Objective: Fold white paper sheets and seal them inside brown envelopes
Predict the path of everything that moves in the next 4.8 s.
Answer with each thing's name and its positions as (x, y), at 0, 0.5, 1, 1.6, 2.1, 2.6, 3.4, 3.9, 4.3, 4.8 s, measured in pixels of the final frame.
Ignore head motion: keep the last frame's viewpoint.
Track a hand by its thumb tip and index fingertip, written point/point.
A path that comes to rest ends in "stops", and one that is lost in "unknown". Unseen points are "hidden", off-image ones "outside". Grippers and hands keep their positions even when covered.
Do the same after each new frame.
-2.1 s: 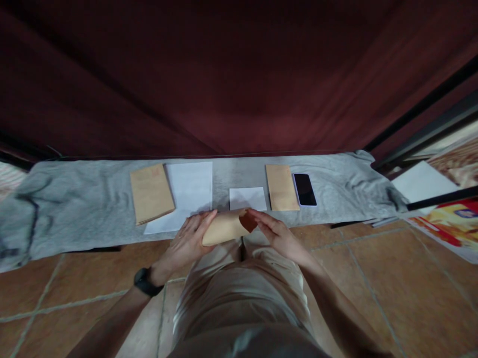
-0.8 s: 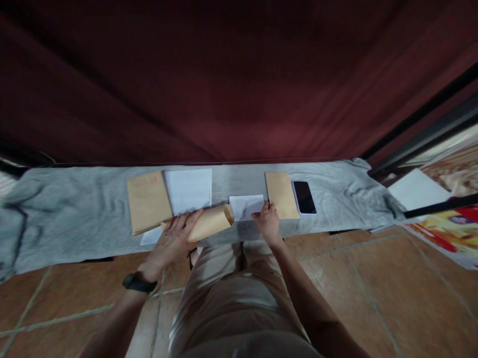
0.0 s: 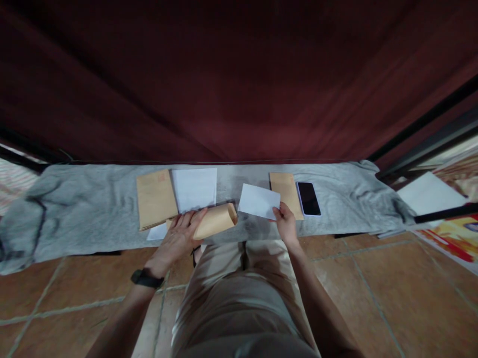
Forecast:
brown envelope: (206, 223) (206, 223) (209, 223) (217, 223) (228, 218) (234, 214) (243, 207) (242, 200) (241, 193) (245, 194)
folded white paper sheet: (259, 202) (253, 217) (254, 218) (250, 222) (258, 213) (265, 210) hidden hidden hidden hidden
left hand: (199, 236)/(205, 210) (202, 235)/(207, 209) (203, 236)/(209, 210) (213, 239)/(220, 209) (224, 231)/(233, 204) (229, 230)/(240, 201) (237, 225)/(241, 199) (250, 214)/(246, 216) (247, 209)/(244, 206) (243, 207)/(239, 198)
right hand: (274, 209)/(270, 205) (270, 218)/(269, 225) (268, 220)/(269, 226) (263, 219)/(262, 225) (258, 221)/(258, 227) (262, 215)/(261, 221) (266, 210)/(265, 216) unknown

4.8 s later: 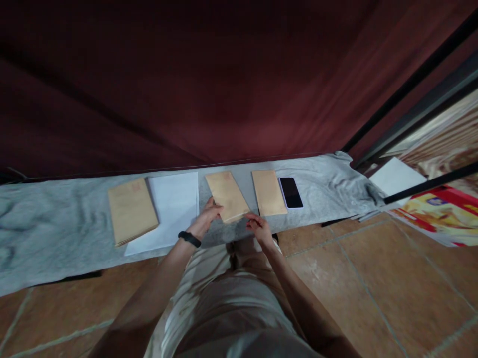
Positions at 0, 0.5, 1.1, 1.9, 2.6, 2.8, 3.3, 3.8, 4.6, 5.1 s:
left hand: (226, 209)/(222, 200) (220, 211)/(216, 199) (237, 189)/(231, 178) (233, 213)/(233, 201) (222, 223)/(226, 214) (218, 225)/(228, 217) (218, 227)/(231, 218) (228, 226)/(235, 215) (235, 205)/(234, 192) (233, 189)/(231, 181)
right hand: (250, 220)/(246, 217) (246, 215)/(240, 207) (244, 217)/(237, 209) (244, 216)/(239, 208) (243, 218)/(238, 214) (244, 218)/(239, 214) (244, 218)/(237, 214) (241, 223)/(234, 214) stops

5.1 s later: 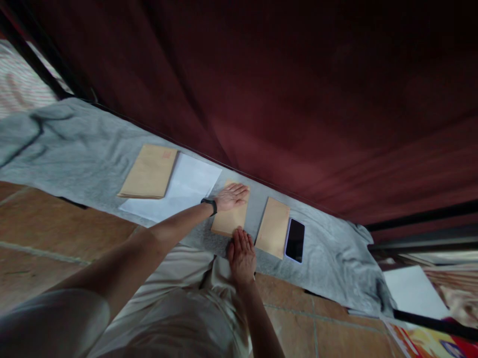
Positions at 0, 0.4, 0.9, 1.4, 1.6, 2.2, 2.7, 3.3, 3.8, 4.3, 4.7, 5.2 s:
brown envelope: (232, 209) (233, 208) (233, 207) (233, 207) (234, 208) (233, 208) (233, 206) (234, 208) (234, 207) (234, 208) (234, 206) (243, 200)
left hand: (244, 204)/(247, 195) (242, 217)/(249, 207) (235, 242)/(244, 229) (236, 212)/(239, 199) (234, 226)/(241, 214) (220, 243)/(228, 234) (221, 231)/(225, 230) (218, 227)/(222, 215) (219, 227)/(222, 216) (218, 228)/(219, 215) (221, 226)/(219, 209) (242, 228)/(245, 216)
right hand: (234, 246)/(234, 231) (234, 246)/(235, 232) (235, 246)/(234, 234) (235, 247)/(235, 233) (237, 248)/(235, 234) (238, 247)/(235, 235) (239, 235)/(237, 233) (220, 243)/(221, 230) (226, 245)/(231, 232) (230, 247)/(237, 234) (230, 246)/(236, 233) (234, 230)/(231, 231)

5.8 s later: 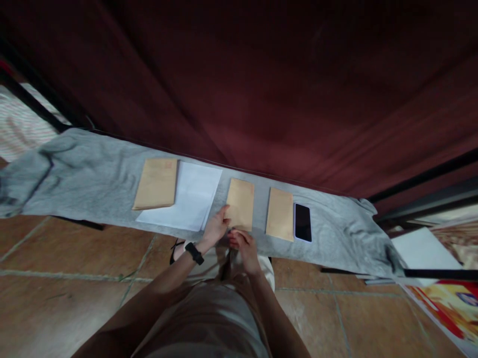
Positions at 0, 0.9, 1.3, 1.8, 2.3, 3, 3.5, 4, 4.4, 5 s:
left hand: (228, 221)/(229, 207) (251, 195)/(253, 186) (251, 200)/(255, 190) (249, 219)/(256, 210) (244, 242)/(253, 229) (243, 206)/(244, 195) (256, 202)/(257, 193) (245, 197)/(241, 186) (234, 212)/(233, 199) (235, 212)/(233, 201)
right hand: (236, 233)/(231, 232) (248, 241)/(242, 229) (248, 241)/(242, 230) (248, 241)/(243, 230) (249, 239)/(247, 226) (246, 241)/(243, 226) stops

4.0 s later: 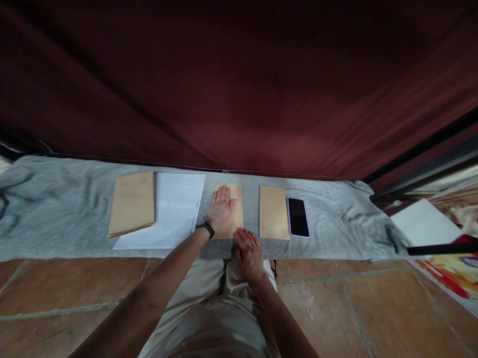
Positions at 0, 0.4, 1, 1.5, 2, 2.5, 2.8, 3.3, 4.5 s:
left hand: (233, 201)/(229, 190) (222, 221)/(220, 206) (224, 220)/(221, 208) (223, 222)/(220, 210) (222, 222)/(220, 211) (222, 223)/(220, 212) (222, 224)/(221, 213) (224, 224)/(224, 211) (229, 235)/(230, 219)
right hand: (240, 248)/(234, 234) (240, 247)/(235, 234) (237, 249)/(234, 234) (236, 249)/(234, 234) (239, 250)/(234, 235) (240, 250)/(234, 236) (240, 250)/(233, 236) (237, 244)/(231, 231) (228, 204)/(232, 193)

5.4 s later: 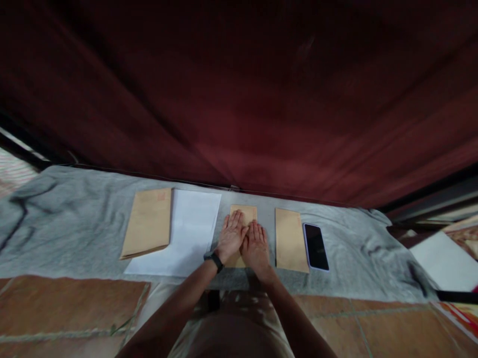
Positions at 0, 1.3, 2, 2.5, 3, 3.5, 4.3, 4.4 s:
left hand: (246, 228)/(245, 215) (252, 284)/(261, 266) (253, 290)/(259, 266) (248, 292)/(253, 267) (235, 288)/(242, 270) (256, 263)/(259, 243) (248, 222)/(241, 206) (245, 222)/(239, 206)
right hand: (247, 240)/(249, 226) (248, 213)/(252, 202) (245, 226)/(248, 213) (245, 247)/(247, 229) (247, 284)/(245, 261) (256, 291)/(250, 269) stops

